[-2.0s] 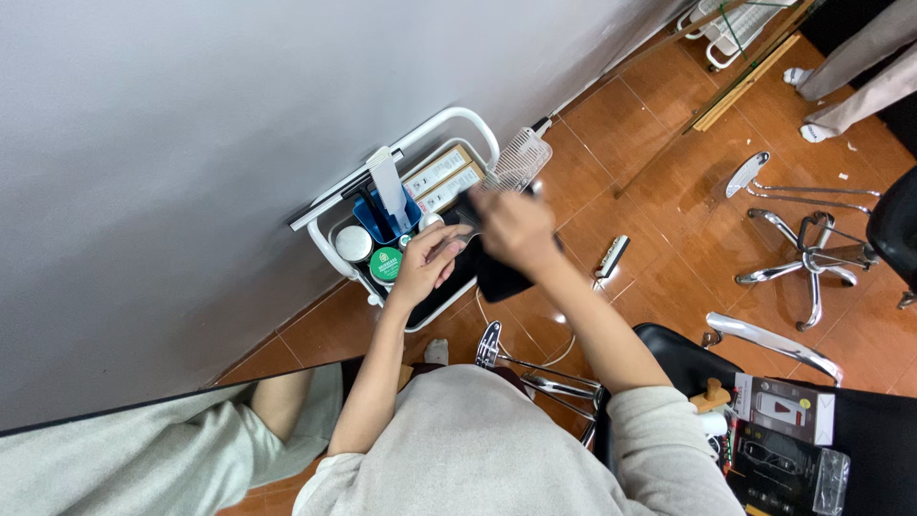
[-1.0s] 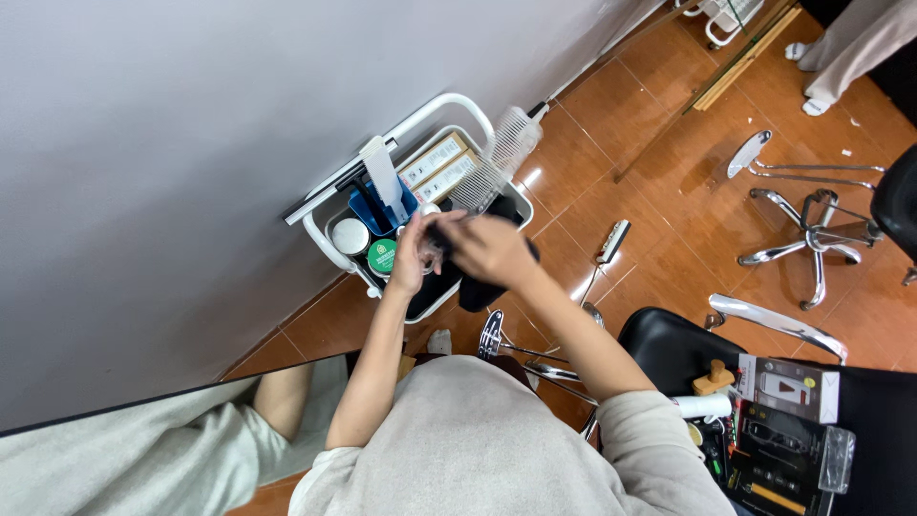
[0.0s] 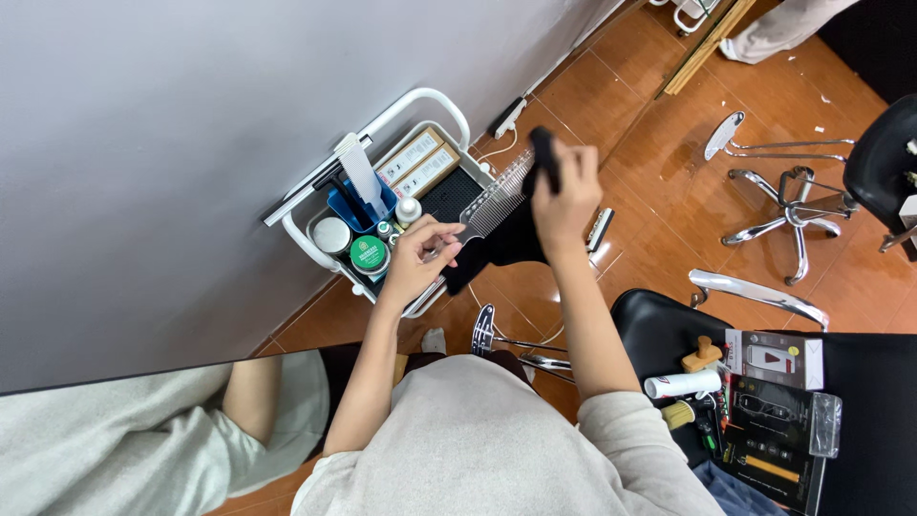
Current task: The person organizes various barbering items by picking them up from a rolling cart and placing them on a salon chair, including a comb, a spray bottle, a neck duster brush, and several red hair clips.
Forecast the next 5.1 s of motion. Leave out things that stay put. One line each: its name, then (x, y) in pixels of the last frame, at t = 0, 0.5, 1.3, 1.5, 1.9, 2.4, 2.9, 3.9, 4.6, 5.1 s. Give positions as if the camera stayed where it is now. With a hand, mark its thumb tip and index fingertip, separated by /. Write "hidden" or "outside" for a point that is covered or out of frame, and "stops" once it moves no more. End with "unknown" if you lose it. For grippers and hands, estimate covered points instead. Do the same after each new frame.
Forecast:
clear wide flat comb: (494, 202) (501, 203) (502, 168) (491, 165) (484, 159) (448, 165) (411, 150) (381, 167) (367, 161) (367, 161)
black cloth: (516, 222) (523, 224) (507, 236) (485, 273) (464, 269) (503, 172) (470, 190) (426, 269) stops
left hand: (459, 247)/(464, 226) (462, 248)/(468, 229) (437, 213)/(462, 206) (419, 208)/(452, 203) (415, 205)/(448, 200) (414, 217)/(416, 203) (392, 212)/(392, 197) (403, 209)/(375, 188) (408, 196)/(395, 178) (552, 228)/(557, 218)
right hand: (536, 175)/(536, 153) (548, 175)/(556, 143) (479, 242)/(464, 213) (464, 254)/(446, 225) (453, 260)/(432, 232) (510, 107)/(513, 78) (480, 142)/(485, 120) (393, 165)/(393, 159) (415, 188)/(408, 166) (580, 265)/(583, 249)

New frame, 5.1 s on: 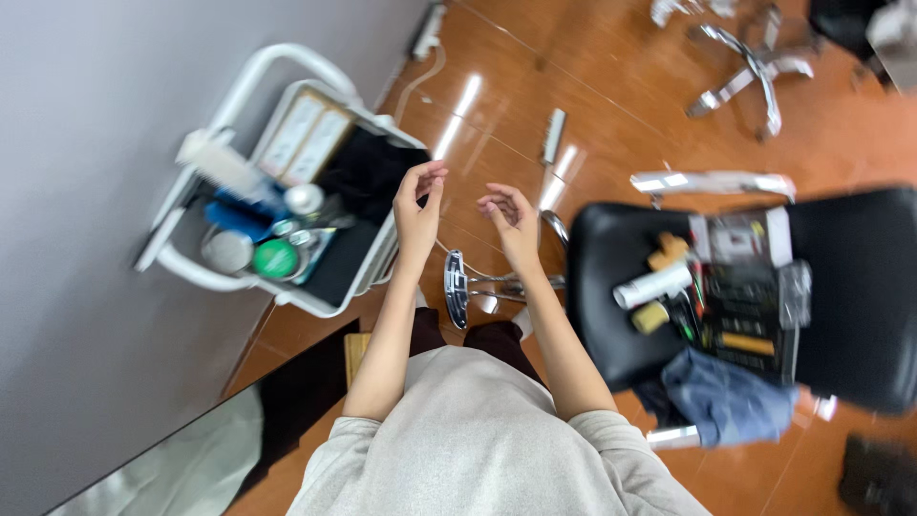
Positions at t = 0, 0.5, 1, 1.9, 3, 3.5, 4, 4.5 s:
white spray bottle: (652, 285) (652, 285) (668, 273) (677, 296) (694, 322) (722, 331) (759, 350) (765, 373)
long black comb: hidden hidden (713, 279) (713, 279) (702, 267) (749, 292) (752, 295) (759, 253)
left hand: (440, 178)/(442, 165) (663, 267)/(667, 260) (656, 302)/(660, 287) (674, 277)/(676, 270) (674, 258)/(670, 248) (719, 283)/(721, 271) (691, 310)/(701, 295) (695, 271)/(705, 254)
right hand: (488, 205)/(488, 187) (672, 292)/(676, 281) (671, 290)/(682, 281) (692, 276)/(687, 283) (710, 300)/(702, 301) (706, 321)/(717, 301) (778, 333)/(783, 314) (758, 361)/(776, 335)

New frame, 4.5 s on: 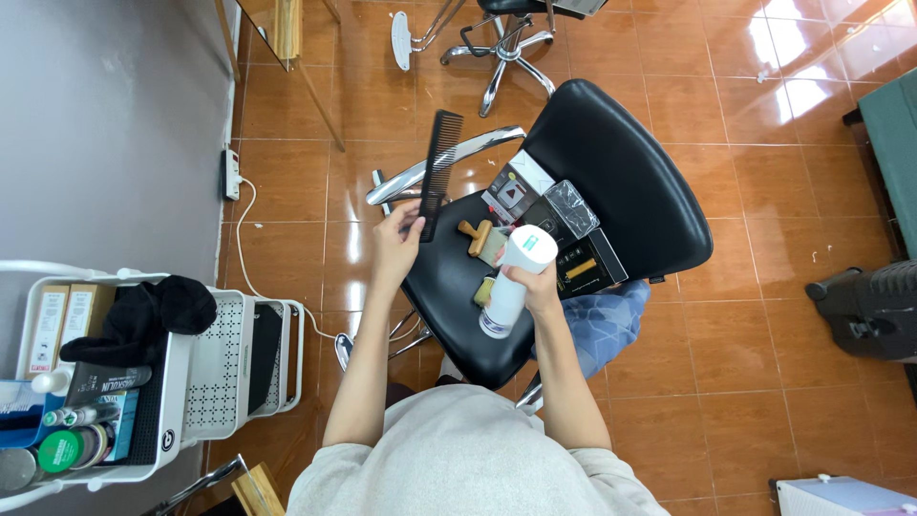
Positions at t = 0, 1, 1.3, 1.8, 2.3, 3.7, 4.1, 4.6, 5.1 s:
black cloth: (149, 320) (149, 320) (149, 320) (149, 320) (149, 320) (149, 320) (149, 320) (146, 340) (74, 377)
white spray bottle: (516, 280) (538, 282) (540, 280) (542, 294) (516, 313) (510, 277) stops
long black comb: (438, 175) (438, 183) (449, 190) (453, 194) (457, 225) (388, 266) (158, 357) outside outside
left hand: (423, 220)/(423, 201) (410, 204)/(444, 203) (420, 206)/(454, 210) (425, 211)/(457, 214) (432, 244)/(454, 254) (367, 291)/(392, 291) (178, 384)/(206, 371) (28, 459)/(58, 444) outside/(15, 443)
right hand: (506, 272)/(509, 238) (535, 280)/(536, 252) (532, 277)/(535, 250) (531, 287)/(533, 259) (501, 306)/(501, 291) (398, 259)/(391, 252) (244, 332)/(236, 329) (194, 340)/(198, 320) (105, 347)/(116, 340)

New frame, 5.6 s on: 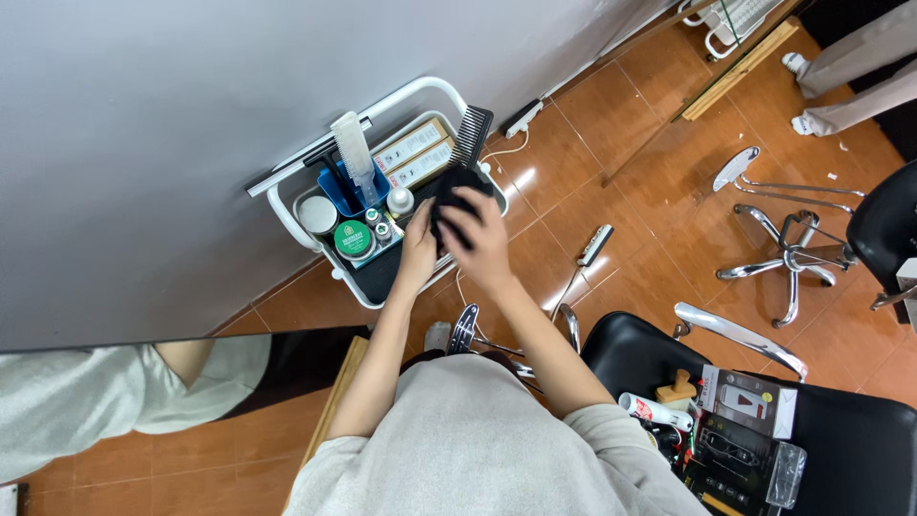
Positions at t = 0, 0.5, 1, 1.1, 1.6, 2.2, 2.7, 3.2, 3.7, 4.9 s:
black cloth: (458, 201) (450, 212) (447, 225) (445, 227) (437, 242) (440, 243) (506, 199) (459, 232) (460, 235) (446, 238)
long black comb: (458, 165) (455, 175) (447, 189) (451, 194) (430, 185) (445, 190) (458, 217) (457, 210) (463, 212) (430, 186)
left hand: (435, 210)/(443, 198) (426, 224)/(435, 210) (418, 238)/(426, 226) (420, 239)/(428, 229) (382, 230)/(406, 205) (385, 224)/(427, 215) (449, 254)/(435, 225) (435, 247)/(451, 243) (434, 248)/(447, 231) (413, 230)/(420, 219)
right hand: (455, 220)/(460, 206) (443, 231)/(442, 210) (434, 231)/(432, 213) (450, 210)/(451, 193) (413, 259)/(412, 240) (426, 282)/(415, 266) (526, 165)/(528, 155) (466, 222)/(465, 203) (453, 240)/(449, 223) (435, 236)/(424, 214)

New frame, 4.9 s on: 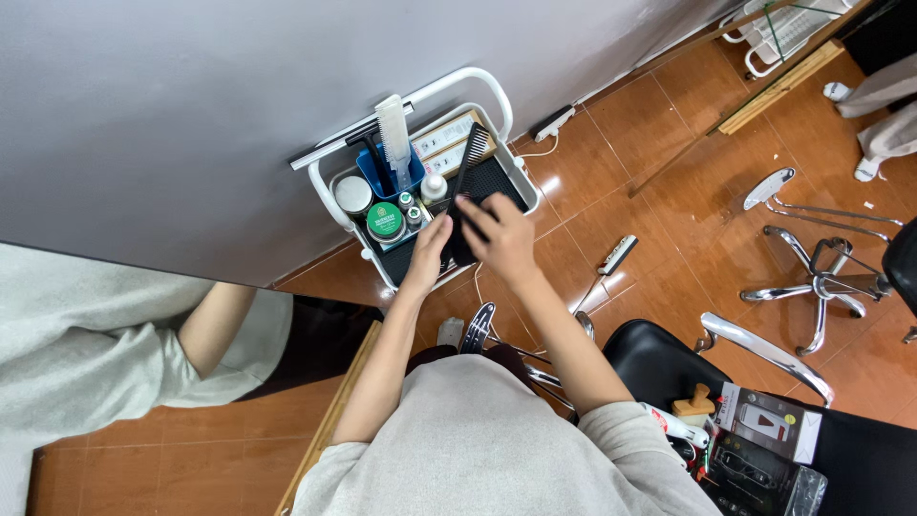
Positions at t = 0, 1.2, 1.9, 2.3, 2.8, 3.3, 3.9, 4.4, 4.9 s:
black cloth: (473, 229) (422, 251) stops
white spray bottle: (678, 427) (678, 427) (678, 427) (678, 427) (678, 427) (678, 427) (698, 420) (683, 435) (720, 510)
long black comb: (463, 175) (466, 143) (443, 145) (456, 215) stops
left hand: (441, 218)/(448, 209) (451, 175)/(459, 171) (452, 166)/(430, 142) (458, 165)/(452, 144) (598, 244)/(606, 233) (734, 423)/(741, 418) (689, 441)/(701, 420) (680, 452)/(692, 430) (723, 442)/(714, 431)
right hand: (464, 224)/(457, 200) (479, 126)/(480, 109) (453, 134)/(449, 123) (476, 156)/(475, 136) (599, 255)/(603, 243) (710, 428)/(714, 420) (707, 453)/(700, 443) (703, 445)/(698, 444) (748, 502)/(751, 509)

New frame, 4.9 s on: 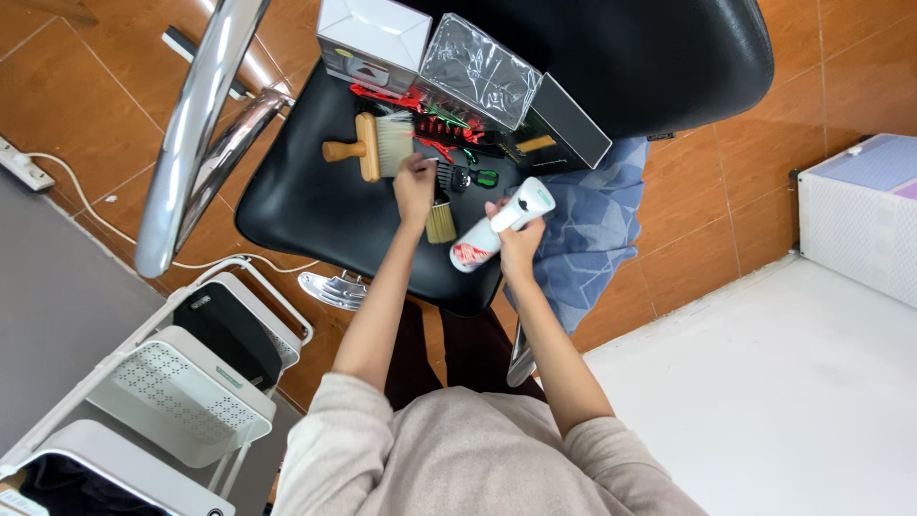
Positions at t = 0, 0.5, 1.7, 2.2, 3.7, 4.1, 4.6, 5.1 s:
white spray bottle: (502, 225) (500, 235) (283, 436) outside outside outside outside (538, 279)
black wide-tooth styling comb: (447, 129) (451, 124) outside outside outside outside (254, 415) (468, 245)
left hand: (432, 158)/(421, 154) (426, 126)/(422, 134) outside outside outside outside (270, 449)/(274, 407) (457, 287)/(451, 257)
right hand: (487, 209)/(502, 203) (489, 227)/(514, 197) (289, 395)/(256, 366) outside outside outside (431, 501)/(470, 472) (521, 257)/(535, 245)

